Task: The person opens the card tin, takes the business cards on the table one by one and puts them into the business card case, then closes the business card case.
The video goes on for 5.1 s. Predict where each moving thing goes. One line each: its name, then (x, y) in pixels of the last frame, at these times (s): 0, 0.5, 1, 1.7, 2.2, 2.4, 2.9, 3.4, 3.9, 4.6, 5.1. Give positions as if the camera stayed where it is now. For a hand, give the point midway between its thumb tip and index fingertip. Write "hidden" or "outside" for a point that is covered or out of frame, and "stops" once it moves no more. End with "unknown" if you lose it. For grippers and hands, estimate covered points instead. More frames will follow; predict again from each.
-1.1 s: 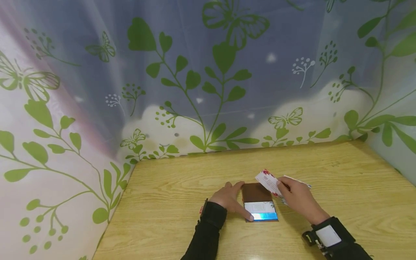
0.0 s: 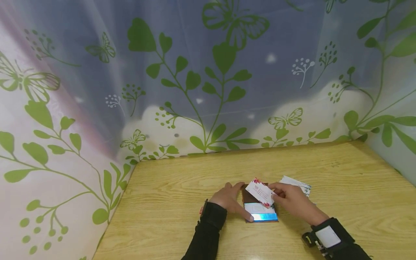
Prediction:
white business card with red flowers: (261, 192) (261, 199) (260, 203) (260, 206) stops
right hand: (266, 189) (265, 194) (263, 196) (262, 198) (263, 200) stops

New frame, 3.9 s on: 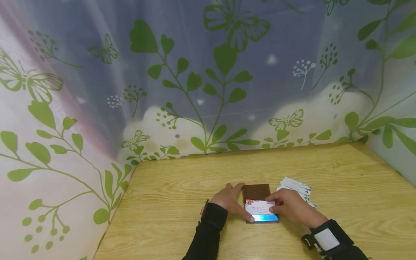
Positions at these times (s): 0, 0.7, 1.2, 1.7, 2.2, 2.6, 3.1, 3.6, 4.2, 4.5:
white business card with leafy border: (295, 186) (295, 186) (295, 186) (295, 186) (287, 183) (290, 184) (292, 184) (288, 182) (271, 185) (263, 192)
right hand: (264, 202) (265, 203) (264, 202) (262, 203) (287, 186) (290, 190) (293, 184) (287, 183) (274, 184) (267, 187)

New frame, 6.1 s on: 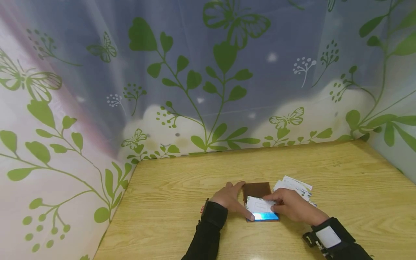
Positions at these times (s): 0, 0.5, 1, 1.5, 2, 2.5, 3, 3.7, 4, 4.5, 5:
white business card with blue corner marks: (297, 184) (297, 184) (297, 184) (297, 184) (287, 182) (287, 185) (287, 183) (281, 182) (275, 182) (268, 185) (262, 193)
right hand: (263, 201) (263, 198) (263, 201) (261, 200) (285, 186) (288, 187) (288, 181) (282, 181) (277, 181) (269, 183) (266, 190)

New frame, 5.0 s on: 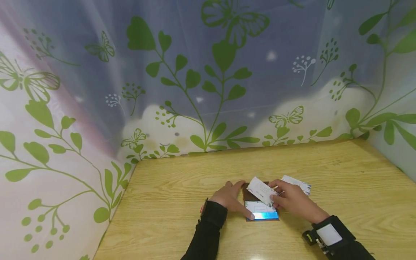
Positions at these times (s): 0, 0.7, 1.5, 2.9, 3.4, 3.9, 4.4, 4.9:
white business card with blue corner marks: (262, 192) (261, 201) (261, 204) stops
white business card with leafy border: (296, 183) (296, 183) (296, 183) (296, 183) (296, 183) (285, 185) (284, 185) (280, 186)
right hand: (265, 190) (264, 195) (263, 199) (264, 201) (265, 193) (285, 187) (284, 185) (281, 186)

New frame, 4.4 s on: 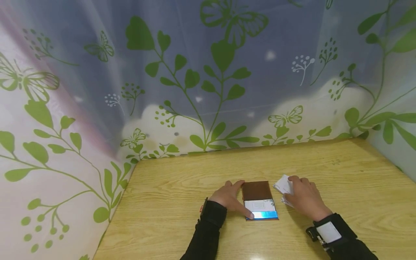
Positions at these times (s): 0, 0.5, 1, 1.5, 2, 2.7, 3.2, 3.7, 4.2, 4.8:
white business card with leafy border: (283, 184) (280, 186) (280, 179) (273, 183) (270, 184) (265, 189) (264, 190) (262, 200) (261, 202) (260, 204)
right hand: (284, 185) (280, 185) (283, 177) (276, 179) (272, 182) (268, 185) (266, 186) (263, 192) (263, 193) (263, 199)

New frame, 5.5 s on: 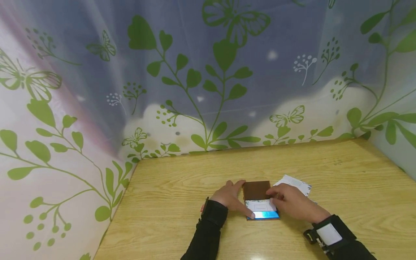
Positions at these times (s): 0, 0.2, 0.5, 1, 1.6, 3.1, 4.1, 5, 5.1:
white business card with pale stripe: (293, 183) (293, 183) (284, 185) (287, 185) (286, 182) (264, 185) (262, 200) (261, 204) (261, 204)
right hand: (265, 194) (272, 186) (285, 184) (289, 185) (285, 182) (268, 181) (264, 194) (263, 199) (263, 199)

